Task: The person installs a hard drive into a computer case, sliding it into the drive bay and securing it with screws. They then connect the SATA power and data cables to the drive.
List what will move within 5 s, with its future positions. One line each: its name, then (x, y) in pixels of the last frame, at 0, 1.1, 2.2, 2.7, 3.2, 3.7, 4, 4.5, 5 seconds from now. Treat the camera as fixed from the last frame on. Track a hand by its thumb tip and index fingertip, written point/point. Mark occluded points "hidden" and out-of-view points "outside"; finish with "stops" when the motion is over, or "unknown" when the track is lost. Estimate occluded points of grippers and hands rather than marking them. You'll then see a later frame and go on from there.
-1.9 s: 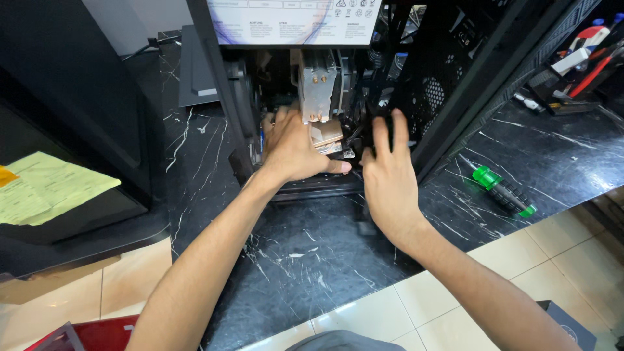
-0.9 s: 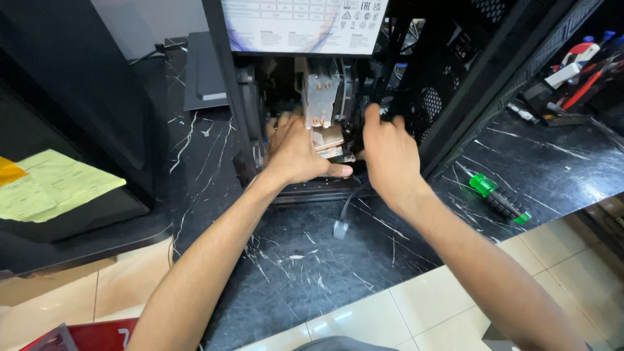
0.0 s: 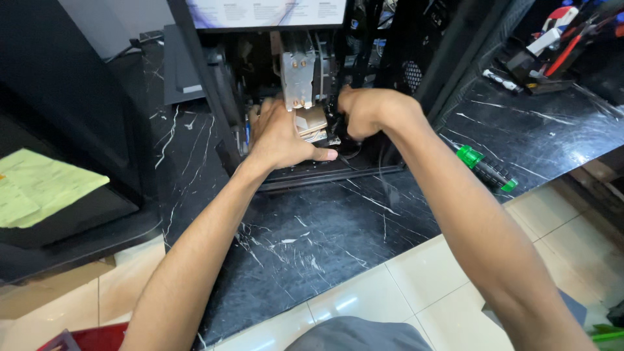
black SATA power cable: (380, 161) (385, 168) (385, 157) (382, 162) (387, 155) (373, 162) (369, 162) (362, 171) (362, 171)
left hand: (339, 161)/(302, 105) (339, 160)/(298, 106) (337, 161)/(300, 95) (337, 167)/(305, 105) (336, 175)/(309, 115) (333, 180)/(311, 119) (331, 178)/(308, 121) (329, 175)/(306, 121) (359, 165)/(311, 124)
right hand: (364, 133)/(347, 94) (365, 115)/(360, 106) (367, 119)/(368, 114) (361, 102)/(361, 88) (357, 100)/(356, 98) (338, 120)/(355, 106) (366, 119)/(371, 108) (349, 123)/(345, 106) (342, 99)/(345, 97)

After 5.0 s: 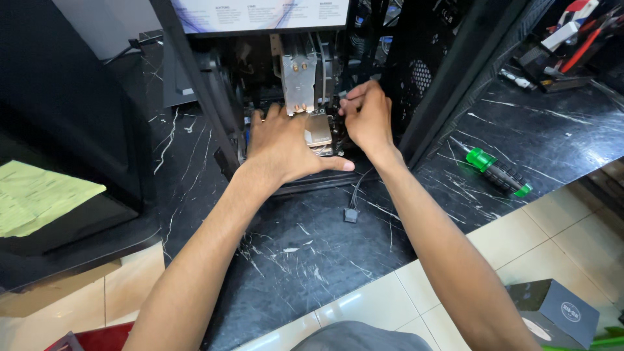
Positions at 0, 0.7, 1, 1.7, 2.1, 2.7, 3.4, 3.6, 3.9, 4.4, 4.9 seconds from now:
left hand: (362, 172)/(313, 127) (363, 168)/(313, 126) (361, 168)/(313, 127) (357, 167)/(311, 127) (353, 173)/(311, 127) stops
right hand: (345, 100)/(348, 98) (345, 105)/(339, 94) (336, 110)/(344, 103) (343, 110)/(346, 100) (346, 109)/(348, 101) (339, 104)/(342, 102) stops

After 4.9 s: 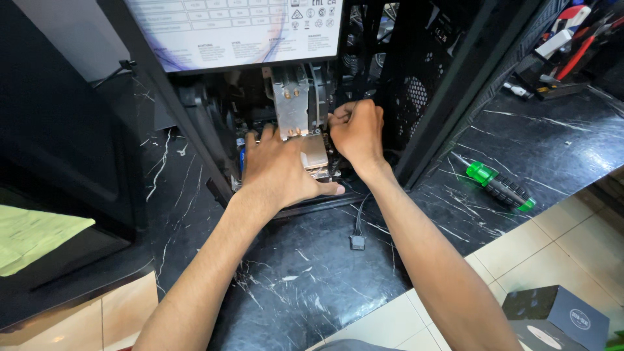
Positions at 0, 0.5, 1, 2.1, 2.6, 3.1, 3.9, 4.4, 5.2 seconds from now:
stack of drives (silver SSD on hard drive): (307, 155) (308, 155) (308, 155) (307, 153) (279, 161) (279, 161) (289, 157) (302, 156) (310, 154)
black SATA power cable: (365, 200) (365, 200) (363, 209) (378, 217) (385, 195) (358, 220) (369, 196) (366, 180) (342, 158)
left hand: (346, 194)/(309, 145) (348, 193)/(308, 147) (346, 197)/(307, 121) (335, 162)/(318, 137) (315, 204)/(331, 146) (348, 186)/(381, 157) (326, 178)/(315, 137) (314, 166)/(314, 139) (321, 167)/(325, 136)
right hand: (331, 121)/(335, 119) (348, 136)/(334, 131) (382, 264)/(365, 239) (409, 207)/(364, 220) (386, 295)/(380, 274) (361, 302)/(357, 314) (381, 201)/(382, 186) (376, 173)/(365, 166) (338, 157)/(339, 152)

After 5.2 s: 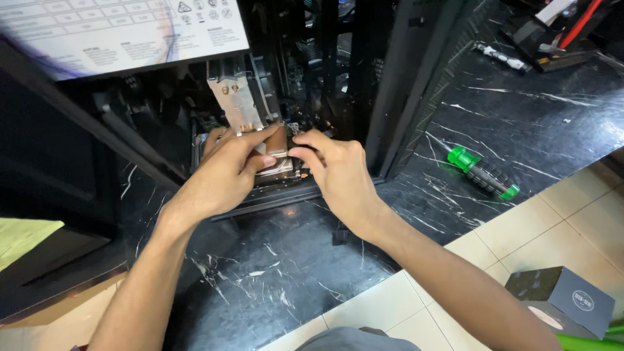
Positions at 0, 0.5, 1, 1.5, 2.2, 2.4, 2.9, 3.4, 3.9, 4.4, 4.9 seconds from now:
right hand: (293, 151)/(296, 145) (302, 154)/(294, 146) (305, 147)/(302, 142) (304, 145)/(296, 137) (304, 145)/(299, 137) (306, 146)/(300, 138) (304, 149)/(295, 134) (301, 150)/(294, 133) (304, 150)/(296, 130) (303, 152)/(294, 132) (300, 156)/(298, 140)

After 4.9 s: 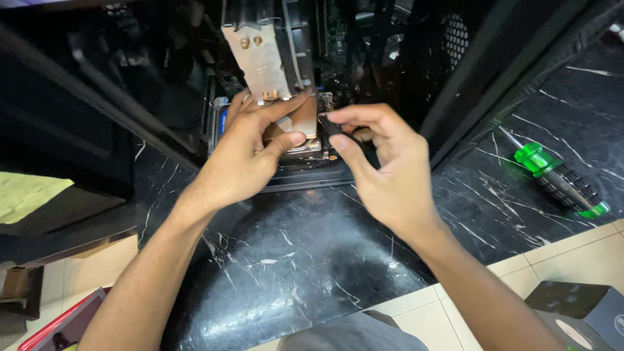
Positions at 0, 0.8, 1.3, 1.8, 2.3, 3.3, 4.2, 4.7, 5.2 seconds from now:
black SATA power cable: (331, 128) (337, 127) (345, 123) (333, 121) (326, 117) (329, 119) (325, 118) (338, 123) (342, 126)
left hand: (299, 135)/(310, 92) (297, 134)/(309, 95) (297, 135)/(308, 95) (296, 136)/(308, 97) (300, 135)/(309, 96) (306, 134)/(312, 97) (308, 133)/(317, 101) (338, 189)/(306, 91) (320, 178)/(317, 91)
right hand: (332, 137)/(333, 116) (331, 144)/(334, 104) (355, 148)/(326, 122) (348, 124)/(342, 120) (341, 117)/(332, 109) (339, 117)/(338, 116) (332, 116)/(329, 116) (355, 158)/(348, 116) (362, 155)/(345, 130)

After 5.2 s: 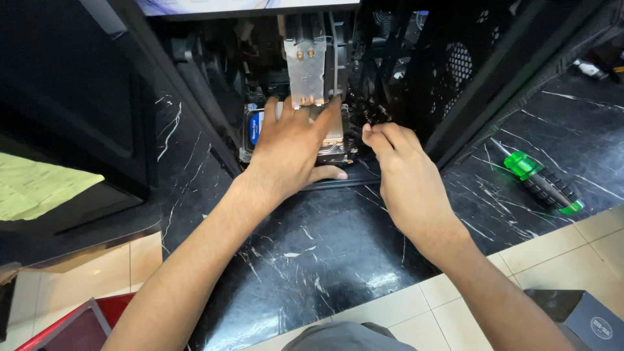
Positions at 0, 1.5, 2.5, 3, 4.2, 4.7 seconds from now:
left hand: (339, 179)/(340, 101) (352, 186)/(329, 107) (354, 187)/(342, 99) (342, 180)/(344, 94) (331, 173)/(332, 124) (329, 172)/(334, 125)
right hand: (379, 157)/(364, 136) (387, 150)/(369, 133) (383, 160)/(364, 125) (398, 173)/(364, 126) (346, 192)/(351, 159) (346, 194)/(351, 159)

